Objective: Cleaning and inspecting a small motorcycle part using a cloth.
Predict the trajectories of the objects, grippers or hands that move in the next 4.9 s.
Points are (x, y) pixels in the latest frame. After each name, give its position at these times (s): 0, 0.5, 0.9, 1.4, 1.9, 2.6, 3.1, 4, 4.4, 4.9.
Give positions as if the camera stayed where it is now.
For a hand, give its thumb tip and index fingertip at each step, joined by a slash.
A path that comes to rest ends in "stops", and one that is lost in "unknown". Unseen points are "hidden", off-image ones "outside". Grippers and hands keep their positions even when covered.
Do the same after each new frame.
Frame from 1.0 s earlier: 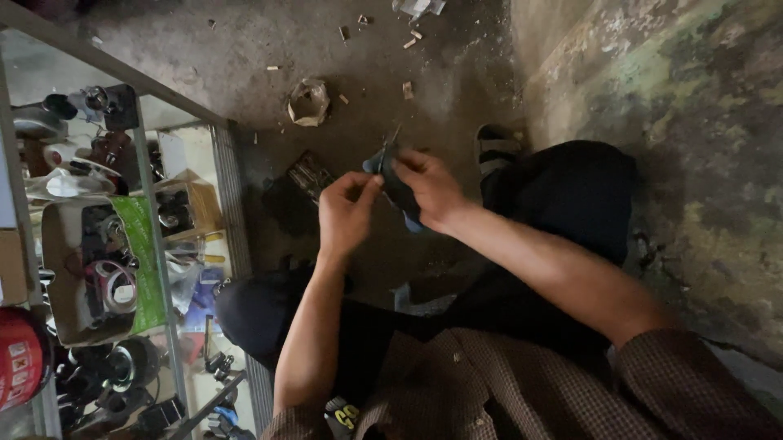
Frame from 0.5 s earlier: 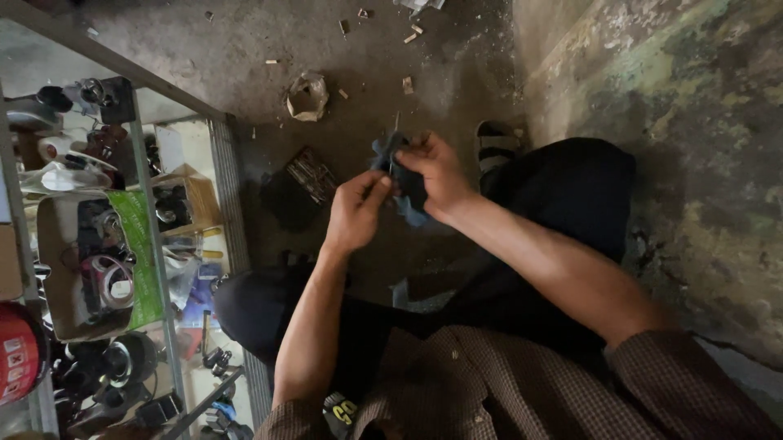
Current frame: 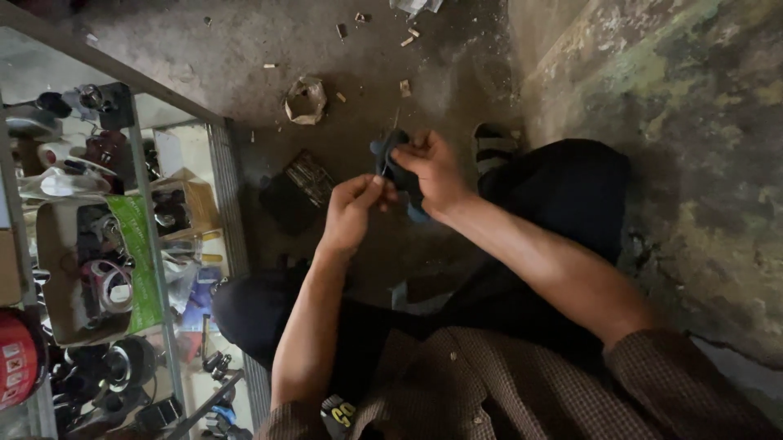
dark blue cloth: (401, 171) (413, 147) (392, 170) (389, 211) (383, 209) (389, 194) (384, 211) (394, 181) (393, 167) (390, 177)
thin metal rod: (389, 152) (377, 180) (369, 164) (372, 166) (366, 170) (368, 168) (373, 161) (373, 160) (383, 167) (387, 147)
left hand: (380, 180)/(390, 192) (367, 176)/(374, 181) (366, 195)/(360, 188) (360, 186)/(356, 176) (362, 183)/(357, 172) (362, 179)/(361, 171) (364, 176)/(364, 167) (363, 172)/(361, 161) (374, 183)/(370, 176) (374, 180)/(366, 167)
right hand: (399, 151)/(414, 144) (431, 112)/(435, 111) (400, 175)/(388, 160) (389, 180)/(380, 177) (398, 183)/(383, 183) (386, 191)/(382, 194) (383, 185)/(378, 186) (402, 149)/(390, 149) (388, 167)/(392, 155) (394, 156)/(388, 150)

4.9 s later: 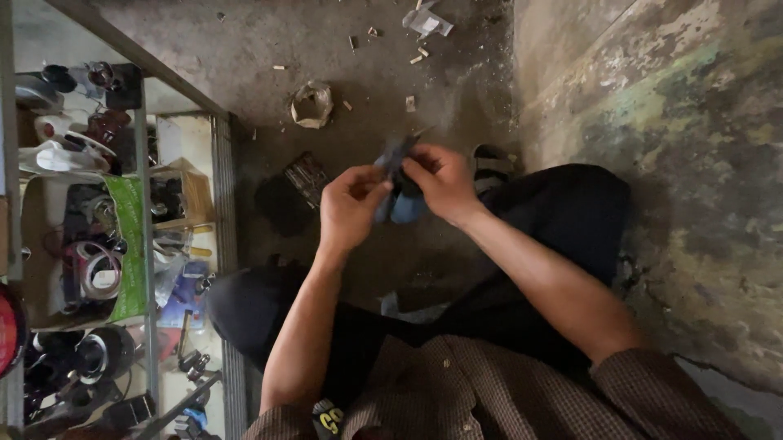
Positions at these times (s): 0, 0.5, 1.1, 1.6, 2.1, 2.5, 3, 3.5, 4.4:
dark blue cloth: (400, 183) (398, 177) (403, 204) (396, 192) (394, 179) (394, 186) (387, 183) (391, 195) (418, 171)
thin metal rod: (401, 154) (395, 153) (398, 168) (401, 160) (402, 155) (399, 156) (393, 163) (392, 165) (381, 180)
left hand: (385, 184)/(379, 172) (372, 180)/(364, 168) (381, 182)/(380, 176) (376, 172)/(376, 169) (378, 168)/(379, 166) (371, 164)/(371, 163) (360, 161)/(366, 162) (364, 163)/(372, 169) (374, 184)/(372, 180)
right hand: (406, 163)/(400, 158) (423, 170)/(396, 166) (399, 182)/(385, 188) (396, 181)/(390, 186) (398, 178)/(396, 176) (395, 180)/(391, 170) (399, 189)/(392, 180) (404, 186)/(399, 180) (438, 139)/(424, 140)

